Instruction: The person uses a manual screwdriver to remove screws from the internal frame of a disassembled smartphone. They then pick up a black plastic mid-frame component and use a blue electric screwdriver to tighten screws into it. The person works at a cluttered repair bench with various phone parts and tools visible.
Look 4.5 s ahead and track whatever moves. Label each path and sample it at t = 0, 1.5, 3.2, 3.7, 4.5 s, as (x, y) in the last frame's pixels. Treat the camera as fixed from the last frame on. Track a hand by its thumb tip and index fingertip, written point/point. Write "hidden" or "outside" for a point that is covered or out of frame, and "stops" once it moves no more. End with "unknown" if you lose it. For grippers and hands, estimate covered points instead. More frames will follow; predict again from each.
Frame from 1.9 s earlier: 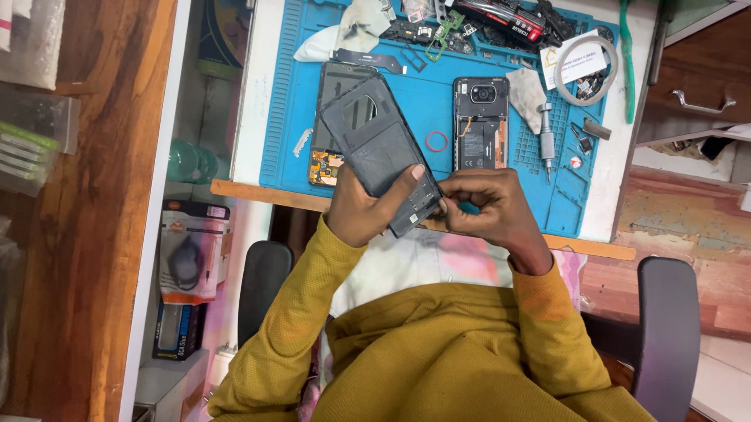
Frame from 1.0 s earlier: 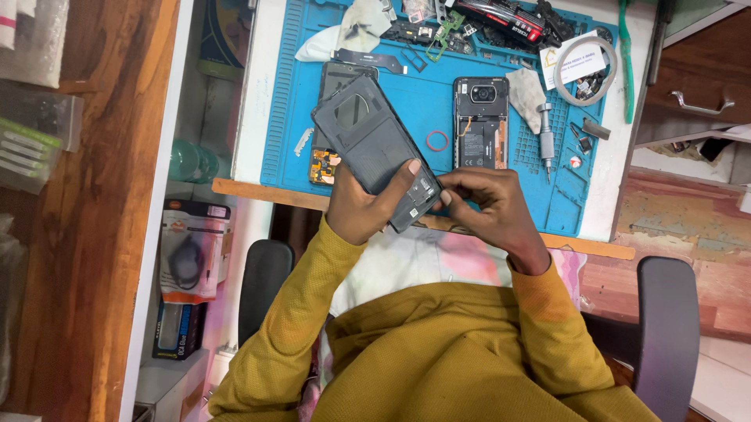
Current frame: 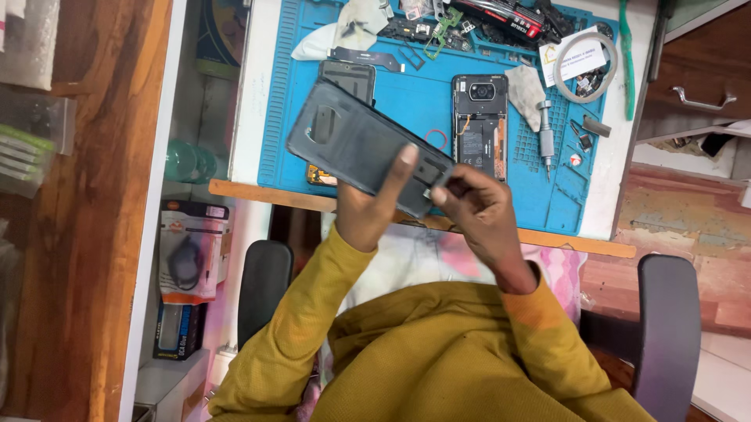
black phone back cover: (370, 149) (427, 252) (369, 212) (386, 233) (341, 133)
blue electric screwdriver: hidden hidden hidden (504, 214) (467, 280)
left hand: (410, 156)/(404, 145) (435, 192)/(437, 179) (293, 155)/(376, 146) (328, 163)/(362, 207) (369, 157)/(370, 102)
right hand: (441, 188)/(435, 175) (444, 204)/(446, 198) unknown

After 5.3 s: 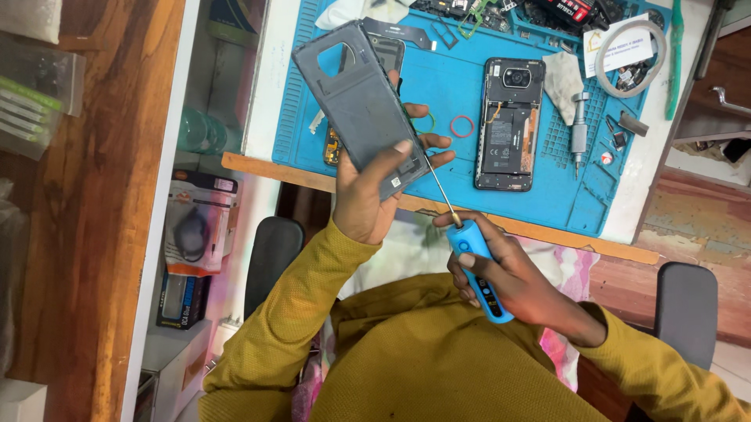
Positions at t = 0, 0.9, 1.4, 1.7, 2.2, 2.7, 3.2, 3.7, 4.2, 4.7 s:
black phone back cover: (360, 109) (413, 127) (414, 125) (409, 124) (401, 122) stops
blue electric screwdriver: (479, 268) (496, 257) (497, 258) (495, 257) (485, 257) stops
left hand: (410, 148)/(392, 78) (468, 202)/(458, 149) (470, 202)/(455, 151) (471, 203)/(455, 147) (470, 198)/(425, 100) (468, 193)/(436, 121) (469, 193)/(425, 103) (473, 197)/(425, 99) (472, 199)/(426, 100) (459, 188)/(430, 110)
right hand: (458, 257)/(438, 225) (484, 243)/(458, 195) (484, 241)/(458, 194) (490, 239)/(455, 205) (491, 257)/(459, 198) (485, 284)/(461, 188) (486, 279)/(463, 187) (485, 288)/(462, 171) (482, 289)/(464, 170) (479, 289)/(465, 174)

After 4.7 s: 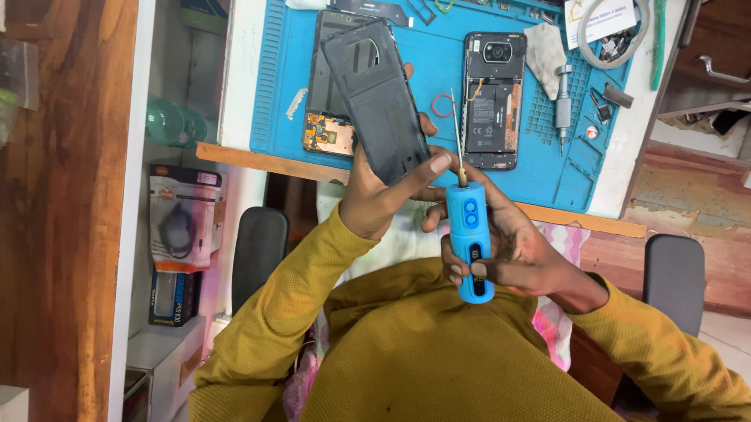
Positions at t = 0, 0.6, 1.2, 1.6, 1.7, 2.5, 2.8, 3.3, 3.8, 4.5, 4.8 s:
black phone back cover: (377, 104) (380, 94) (364, 97) (368, 97) (368, 97) (394, 102) (386, 117) (376, 112) (407, 130) (427, 135) (434, 143)
blue electric screwdriver: (471, 240) (459, 237) (683, 71) hidden hidden hidden hidden hidden hidden hidden hidden
left hand: (443, 171)/(412, 91) (430, 154)/(411, 87) (407, 130)/(395, 74) (400, 122)/(398, 71) (398, 120)/(400, 71) (378, 113)/(429, 81) (370, 139)/(410, 111) (371, 148)/(402, 121) (399, 172)/(443, 148) (439, 198)/(431, 133) (441, 208)/(439, 134)
right hand: (466, 274)/(450, 156) (468, 278)/(438, 170) (678, 85)/(706, 8) unknown

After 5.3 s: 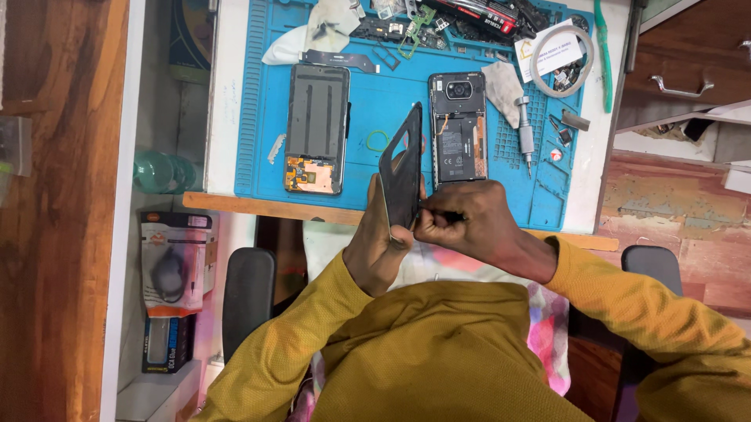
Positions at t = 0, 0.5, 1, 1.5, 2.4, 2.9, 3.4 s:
black phone back cover: (401, 171) (377, 160) (360, 156) (375, 164) (388, 163) stops
left hand: (410, 233)/(378, 171) (372, 204)/(406, 167) (347, 188)/(392, 147) (360, 195)/(412, 177) (404, 210)/(425, 194) (384, 213)/(414, 138) (389, 214)/(437, 160)
right hand: (423, 216)/(427, 211) (454, 181)/(446, 179) (422, 202)/(418, 190) (428, 203)/(428, 190) (441, 187)/(434, 187) (437, 186)/(432, 176) (441, 195)/(428, 182)

